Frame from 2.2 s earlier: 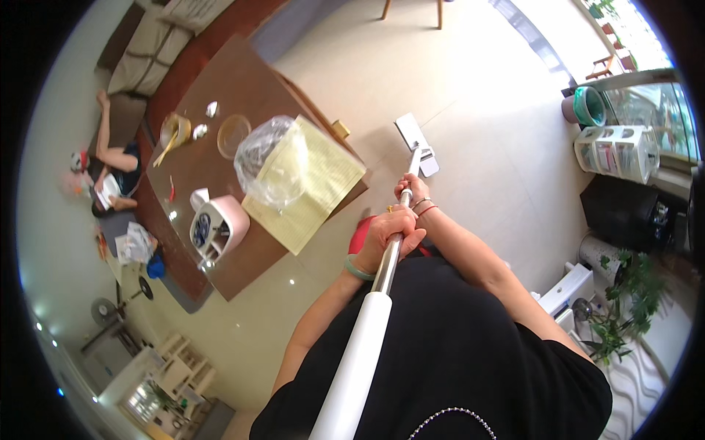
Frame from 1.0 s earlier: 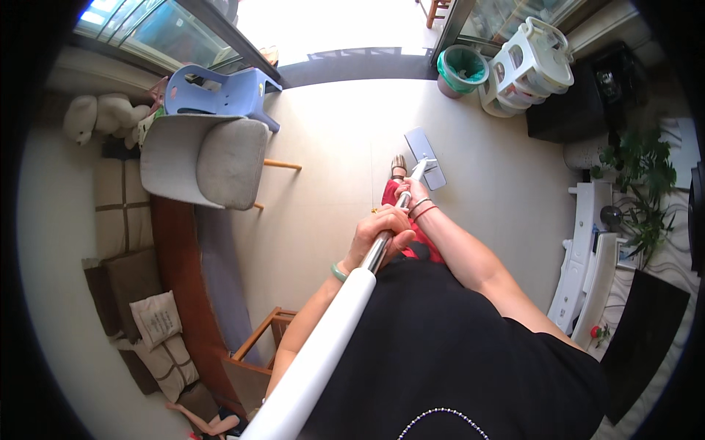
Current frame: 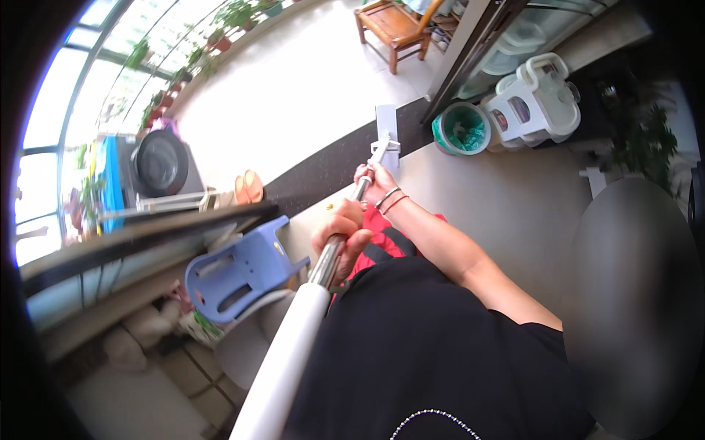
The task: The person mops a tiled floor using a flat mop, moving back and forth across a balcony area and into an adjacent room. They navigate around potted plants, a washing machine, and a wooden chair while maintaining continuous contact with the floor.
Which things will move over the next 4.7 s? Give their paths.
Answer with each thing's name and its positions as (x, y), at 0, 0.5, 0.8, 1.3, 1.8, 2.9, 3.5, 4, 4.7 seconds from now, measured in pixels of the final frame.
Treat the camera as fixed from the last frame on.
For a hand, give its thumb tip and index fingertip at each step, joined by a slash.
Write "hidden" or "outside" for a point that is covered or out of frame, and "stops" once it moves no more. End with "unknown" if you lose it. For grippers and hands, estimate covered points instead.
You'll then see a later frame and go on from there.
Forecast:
flat mop with white and steel handle: (357, 196) (339, 98) (348, 65) (340, 53) (329, 31) (378, 25) (316, 40) (299, 49) (350, 34)
left hand: (375, 233)/(358, 234) (337, 92)/(324, 98) (343, 41)/(331, 46) (336, 30)/(328, 26) (316, 0)/(303, 5) outside/(366, 1) (301, 13)/(291, 17) (283, 27)/(269, 27) (342, 9)/(326, 8)
right hand: (367, 158)/(366, 166) (359, 88)/(354, 93) (368, 71)/(364, 74) (366, 63)/(356, 68) (355, 47)/(353, 49) (398, 38)/(396, 37) (344, 53)/(341, 53) (331, 58)/(328, 60) (372, 46)/(372, 49)

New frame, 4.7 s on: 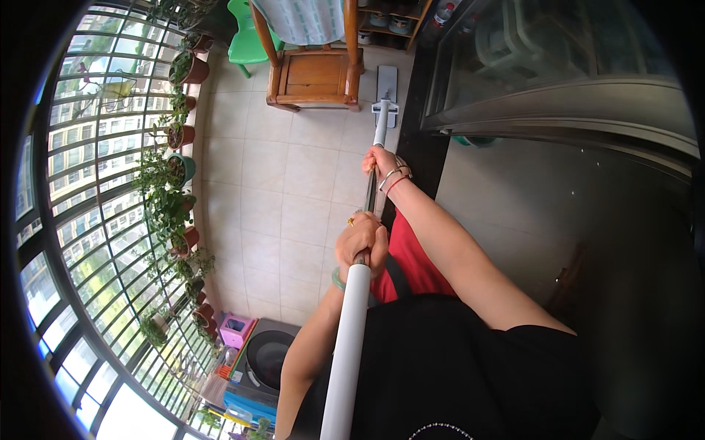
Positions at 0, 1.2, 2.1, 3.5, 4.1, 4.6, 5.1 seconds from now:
flat mop with white and steel handle: (371, 194) (338, 245) (327, 282) (329, 237) (326, 283) (329, 265) (292, 312)
left hand: (381, 225)/(369, 247) (326, 283)/(324, 303) (322, 332)/(317, 350) (342, 278)/(329, 300) (339, 335)/(320, 353) (313, 308)/(312, 328) (281, 351)/(290, 361)
right hand: (367, 148)/(373, 155) (345, 196)/(346, 199) (330, 230)/(334, 236) (322, 189)/(329, 195) (323, 232)/(329, 238) (336, 216)/(336, 217) (289, 271)/(289, 272)

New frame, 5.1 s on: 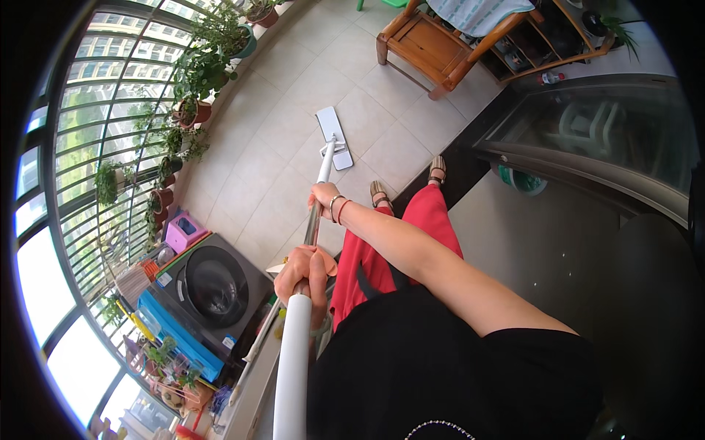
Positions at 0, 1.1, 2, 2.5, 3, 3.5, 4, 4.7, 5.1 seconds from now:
flat mop with white and steel handle: (313, 227) (374, 146) (270, 229) (357, 152) (391, 141) (355, 192) (332, 208) (299, 179) (306, 177)
left hand: (317, 255)/(319, 275) (374, 156)/(358, 177) (234, 264)/(239, 282) (358, 171)/(335, 188) (402, 164)/(377, 171) (374, 242)/(347, 249) (328, 254)/(302, 270) (275, 192)/(283, 211) (295, 193)/(298, 212)
right hand: (312, 188)/(310, 190) (382, 119)/(382, 123) (288, 189)/(288, 192) (365, 124)/(371, 130) (395, 110)/(394, 116) (360, 155)/(354, 159) (349, 168)/(349, 174) (311, 147)/(309, 148) (305, 152)/(309, 156)

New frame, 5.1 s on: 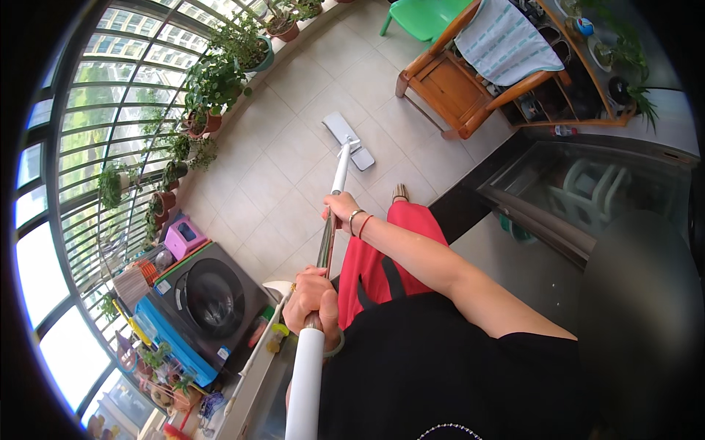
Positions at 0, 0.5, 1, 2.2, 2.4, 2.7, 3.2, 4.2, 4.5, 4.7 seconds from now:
flat mop with white and steel handle: (327, 242) (373, 237) (287, 294) (475, 207) (496, 180) (516, 164) (501, 182) (312, 277) (319, 269) (344, 261)
left hand: (329, 289)/(330, 302) (373, 281)/(360, 294) (263, 332)/(266, 344) (498, 246)/(487, 251) (524, 210)/(516, 212) (539, 194)/(534, 191) (519, 219)/(512, 216) (313, 328)/(293, 341) (328, 326)/(307, 339) (349, 322)/(324, 334)
right hand: (323, 200)/(326, 204) (384, 194)/(384, 197) (305, 249)/(305, 249) (467, 172)/(469, 181) (487, 150)/(488, 157) (508, 137)/(509, 145) (498, 152)/(496, 157) (326, 229)/(326, 230) (324, 220)/(325, 221) (353, 212)/(353, 213)

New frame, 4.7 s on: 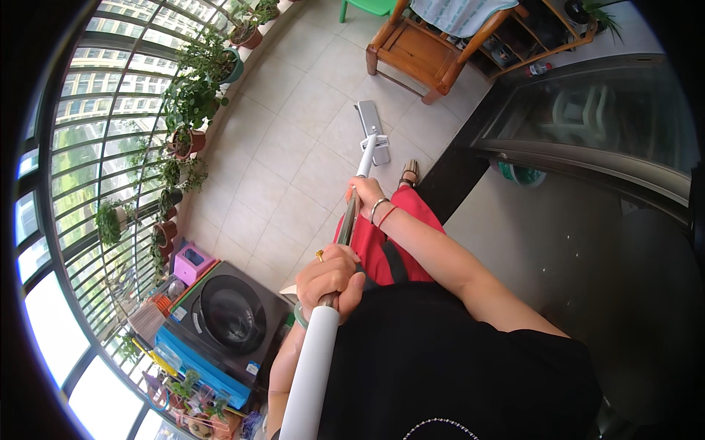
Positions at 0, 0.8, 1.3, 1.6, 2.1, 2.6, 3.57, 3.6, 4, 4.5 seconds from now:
flat mop with white and steel handle: (348, 222) (283, 244) (349, 200) (375, 199) (289, 264) (342, 215) (300, 193) (301, 188) (326, 124) (330, 105)
left hand: (365, 270)/(339, 291) (266, 275)/(274, 290) (340, 227)/(331, 251) (365, 225)/(358, 246) (267, 303)/(272, 320) (338, 249)/(326, 271) (302, 209)/(300, 232) (305, 202)/(304, 226) (329, 102)/(341, 121) (354, 73)/(347, 97)
right hand: (348, 180)/(349, 183) (290, 206)/(290, 209) (354, 167)/(357, 172) (381, 166)/(382, 168) (300, 224)/(300, 225) (348, 177)/(351, 181) (296, 168)/(298, 171) (298, 164)/(299, 168) (317, 111)/(316, 114) (321, 100)/(320, 100)

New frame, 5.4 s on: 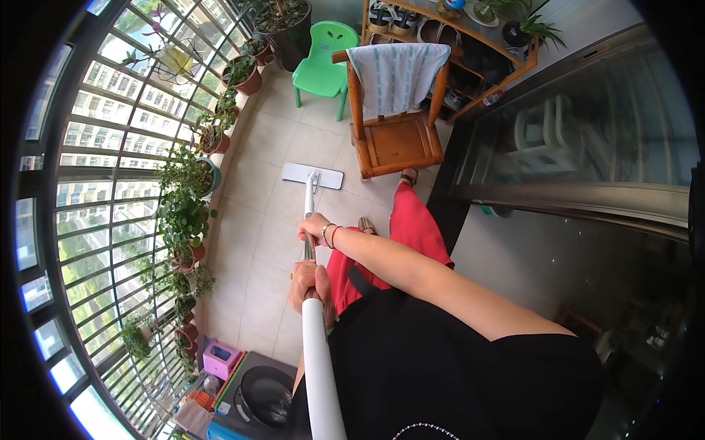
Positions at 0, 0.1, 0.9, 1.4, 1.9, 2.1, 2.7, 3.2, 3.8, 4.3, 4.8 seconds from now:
flat mop with white and steel handle: (310, 250) (314, 248) (309, 267) (307, 270) (314, 269) (316, 260) (303, 194) (300, 141) (283, 192) (272, 305) (252, 185)
left hand: (320, 266)/(321, 281) (329, 263)/(327, 280) (313, 286)/(316, 303) (304, 293)/(310, 310) (313, 294)/(317, 313) (322, 285)/(321, 305) (293, 195)/(293, 214) (290, 128)/(287, 141) (258, 199)/(260, 215) (244, 328)/(257, 339) (224, 194)/(229, 204)
right hand: (300, 228)/(299, 228) (303, 226)/(303, 226) (300, 241)/(301, 242) (301, 242)/(302, 241) (306, 242)/(306, 241) (307, 237)/(308, 237) (305, 171)/(309, 174) (303, 126)/(305, 130) (290, 166)/(291, 171) (275, 276)/(277, 278) (260, 164)/(262, 165)

